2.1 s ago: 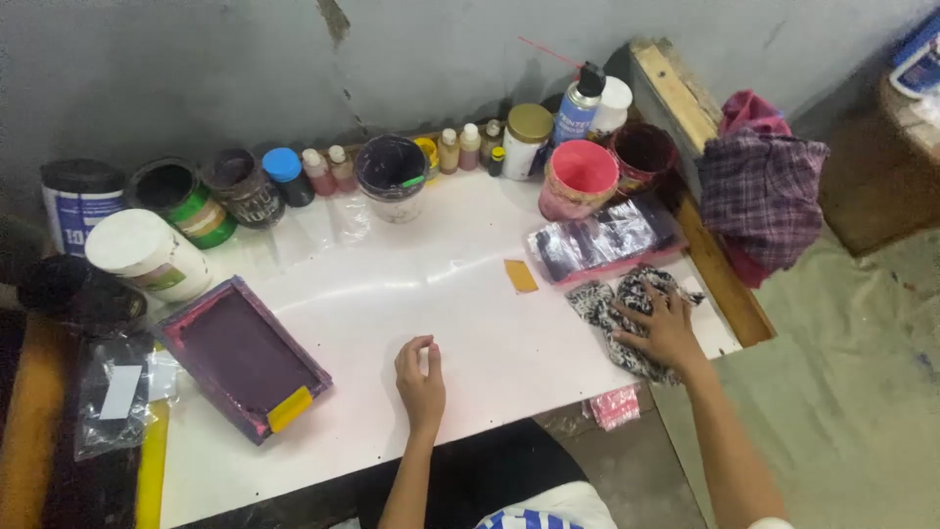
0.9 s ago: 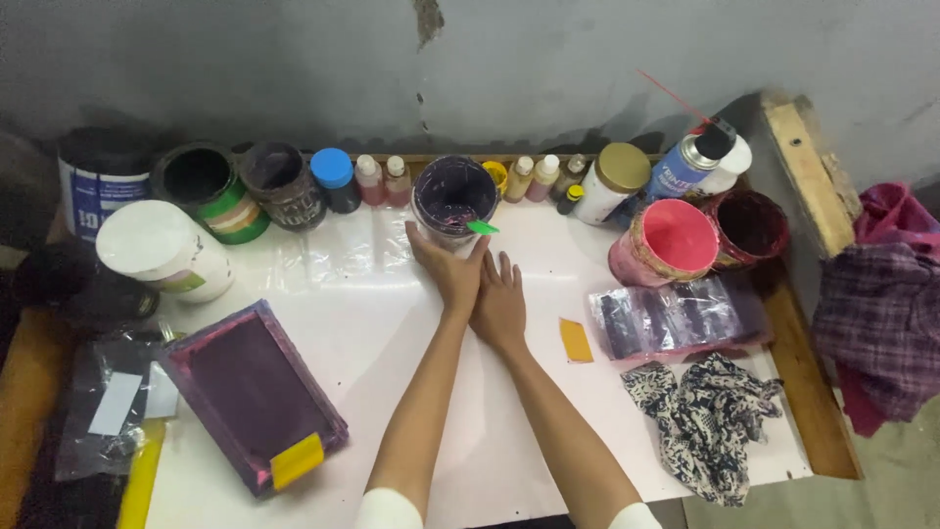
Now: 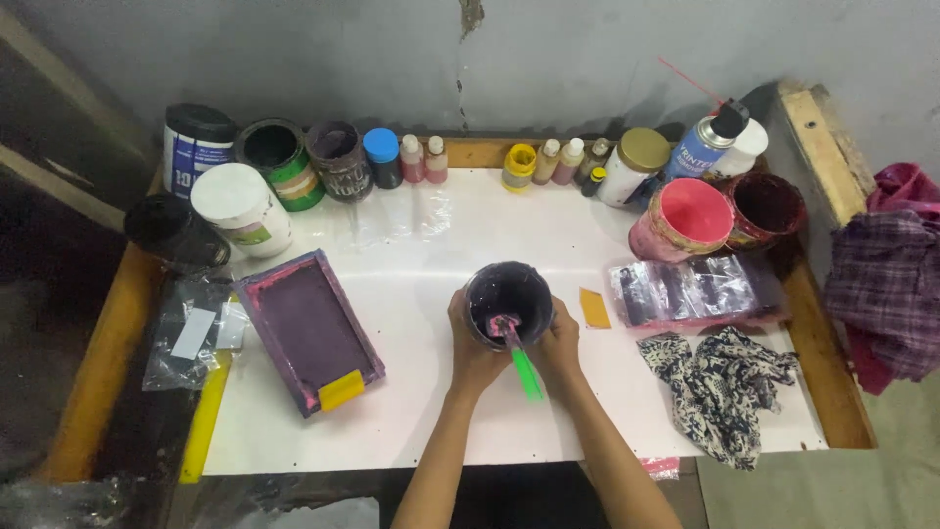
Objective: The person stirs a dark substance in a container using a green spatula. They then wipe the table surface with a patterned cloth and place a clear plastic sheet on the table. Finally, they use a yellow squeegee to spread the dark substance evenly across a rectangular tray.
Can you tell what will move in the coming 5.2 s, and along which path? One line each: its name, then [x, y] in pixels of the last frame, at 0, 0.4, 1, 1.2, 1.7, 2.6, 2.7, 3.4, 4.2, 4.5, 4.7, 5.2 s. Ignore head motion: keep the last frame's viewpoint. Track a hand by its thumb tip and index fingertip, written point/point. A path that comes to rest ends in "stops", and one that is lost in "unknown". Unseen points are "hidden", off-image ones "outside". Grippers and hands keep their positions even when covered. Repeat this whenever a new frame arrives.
white tub of dark purple ink: [508, 304] [519, 322] [519, 327] [519, 329] [528, 342] [527, 349] [527, 348] [525, 346] [527, 353] [528, 353] [528, 350] [525, 344]
green-handled spatula: [519, 357] [530, 381] [558, 383] [560, 382] [536, 390] [551, 397] [538, 412] [550, 411] [534, 419] [560, 391] [564, 391] [601, 378]
left hand: [532, 335]/[479, 285] [537, 344]/[482, 289] [531, 345]/[478, 297] [531, 348]/[477, 298] [539, 357]/[496, 310] [535, 359]/[491, 311] [539, 365]/[490, 311] [536, 356]/[485, 307] [538, 361]/[496, 314] [538, 365]/[491, 311] [532, 362]/[492, 314] [533, 348]/[497, 309]
right hand: [530, 306]/[526, 297] [556, 354]/[572, 322] [560, 391]/[558, 375] [564, 394]/[563, 378] [529, 385]/[531, 368] [548, 414]/[547, 394] [537, 427]/[535, 411] [552, 421]/[546, 397] [547, 436]/[529, 424] [573, 414]/[557, 388] [568, 408]/[564, 380] [618, 399]/[615, 369]

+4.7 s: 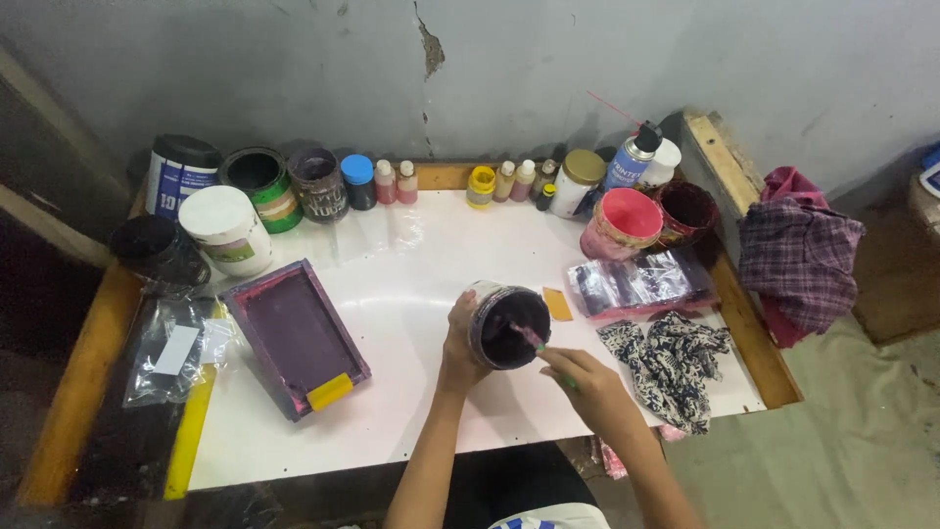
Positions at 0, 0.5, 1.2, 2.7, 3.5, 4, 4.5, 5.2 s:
green-handled spatula: [540, 348] [570, 335] [551, 351] [560, 325] [519, 301] [512, 320] [535, 340] [546, 322]
left hand: [510, 346]/[472, 302] [509, 336]/[476, 300] [506, 337]/[470, 305] [529, 360]/[489, 301] [522, 356]/[487, 300] [525, 363]/[492, 303] [523, 351]/[485, 298] [519, 359]/[483, 299]
right hand: [545, 378]/[539, 352] [586, 365]/[581, 337] [554, 373]/[552, 347] [572, 319]/[570, 321] [509, 296]/[506, 293] [509, 327]/[498, 320] [543, 350]/[527, 340] [542, 322]/[538, 318]

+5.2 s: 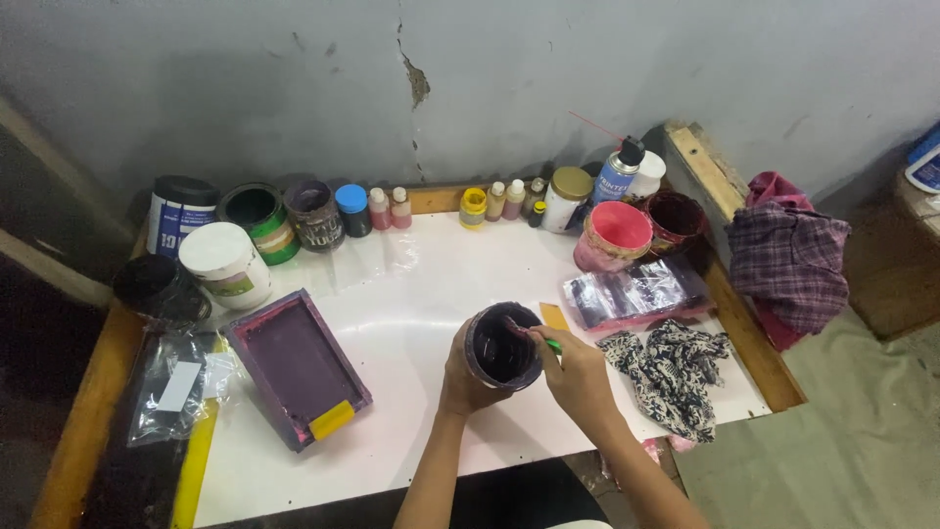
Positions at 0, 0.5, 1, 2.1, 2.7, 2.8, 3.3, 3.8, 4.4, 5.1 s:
green-handled spatula: [539, 338] [519, 362] [533, 341] [552, 349] [550, 380] [551, 383] [550, 366] [526, 377] [514, 376] [528, 344]
left hand: [517, 376]/[478, 318] [511, 380]/[479, 321] [518, 368]/[463, 316] [502, 355]/[475, 324] [503, 351]/[475, 323] [505, 353]/[476, 323] [513, 365]/[484, 327] [512, 366]/[459, 307] [504, 352]/[457, 311] [506, 360]/[460, 311]
right hand: [535, 337]/[531, 334] [516, 369]/[501, 359] [544, 359]/[530, 346] [562, 373]/[556, 351] [563, 395]/[562, 380] [565, 396]/[562, 382] [556, 390]/[554, 370] [535, 396]/[531, 381] [513, 393]/[513, 378] [530, 367]/[527, 349]

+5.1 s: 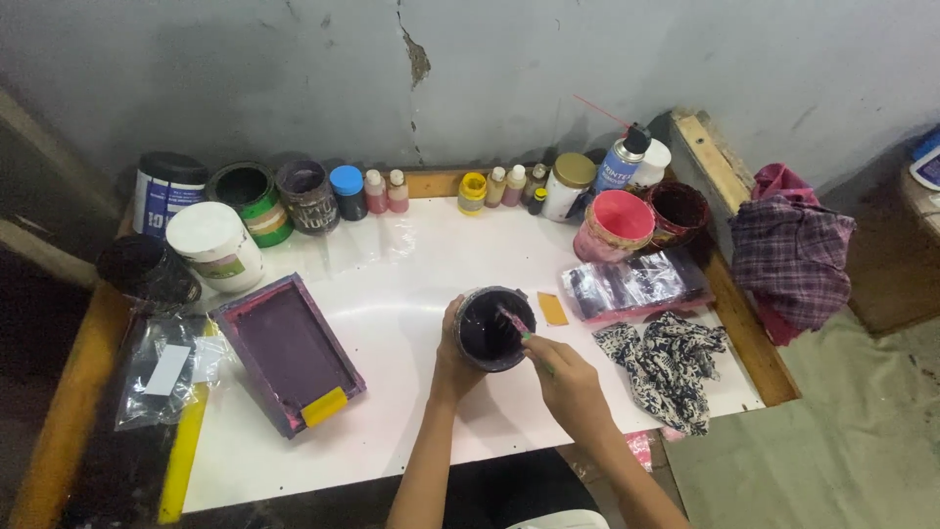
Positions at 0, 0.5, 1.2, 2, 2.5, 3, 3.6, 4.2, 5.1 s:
green-handled spatula: [527, 335] [504, 361] [518, 370] [528, 368] [527, 364] [537, 361] [541, 354] [561, 346] [569, 349]
left hand: [504, 350]/[458, 300] [503, 348]/[459, 302] [507, 359]/[471, 304] [507, 354]/[470, 303] [510, 355]/[476, 306] [502, 345]/[474, 306] [506, 347]/[470, 302] [508, 349]/[461, 297] [506, 351]/[458, 299]
right hand: [529, 358]/[526, 340] [514, 388]/[504, 374] [536, 397]/[517, 391] [547, 395]/[532, 375] [539, 399]/[532, 380] [554, 364]/[546, 357] [573, 364]/[562, 360] [606, 369]/[591, 359] [611, 386]/[598, 368]

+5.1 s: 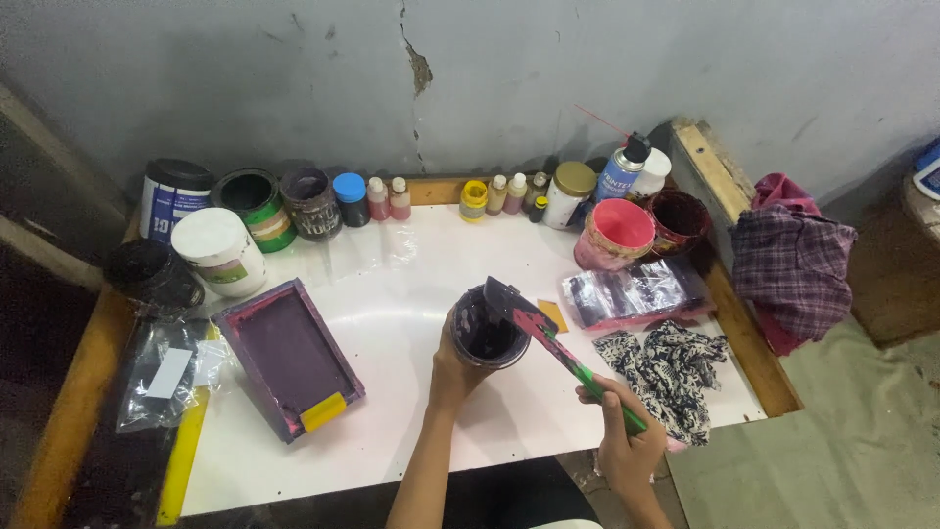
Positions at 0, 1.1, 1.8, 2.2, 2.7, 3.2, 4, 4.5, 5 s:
white tub of dark purple ink: [489, 328] [512, 344] [504, 339] [496, 333] [479, 323] [483, 324] [485, 323] [493, 331] [502, 342]
green-handled spatula: [566, 359] [534, 379] [532, 376] [538, 368] [542, 362] [554, 360] [557, 365] [516, 384] [524, 390]
left hand: [505, 359]/[457, 307] [502, 359]/[485, 318] [500, 350]/[471, 314] [498, 350]/[461, 313] [502, 351]/[448, 305] [502, 352]/[451, 305] [497, 351]/[447, 307] [491, 353]/[453, 313] [502, 363]/[470, 317]
right hand: [607, 396]/[594, 377] [541, 411]/[537, 389] [558, 380]/[545, 378] [572, 385]/[560, 380] [587, 388]/[575, 381] [593, 391]/[582, 376] [591, 405]/[584, 384] [537, 415]/[527, 397] [543, 421]/[534, 402]

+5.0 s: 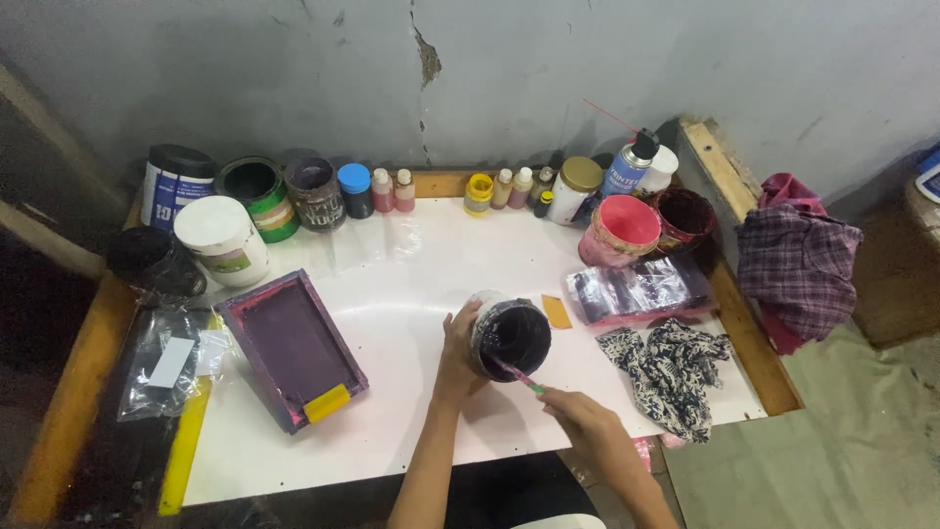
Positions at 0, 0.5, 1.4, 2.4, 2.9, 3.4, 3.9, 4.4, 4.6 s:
white tub of dark purple ink: [508, 336] [518, 341] [512, 340] [505, 331] [484, 319] [485, 319] [492, 320] [496, 326] [497, 328]
green-handled spatula: [530, 385] [537, 369] [534, 380] [543, 370] [551, 360] [553, 367] [561, 369] [547, 379] [542, 380]
left hand: [508, 358]/[476, 312] [511, 356]/[491, 316] [514, 361]/[483, 312] [513, 359]/[470, 306] [510, 347]/[459, 296] [502, 348]/[447, 299] [506, 351]/[455, 297] [505, 352]/[456, 299] [506, 355]/[461, 305]
right hand: [549, 417]/[541, 398] [547, 406]/[539, 381] [544, 387]/[534, 378] [578, 387]/[565, 379] [593, 388]/[581, 377] [590, 400]/[582, 382] [596, 404]/[586, 384] [573, 406]/[567, 389] [570, 406]/[564, 390]

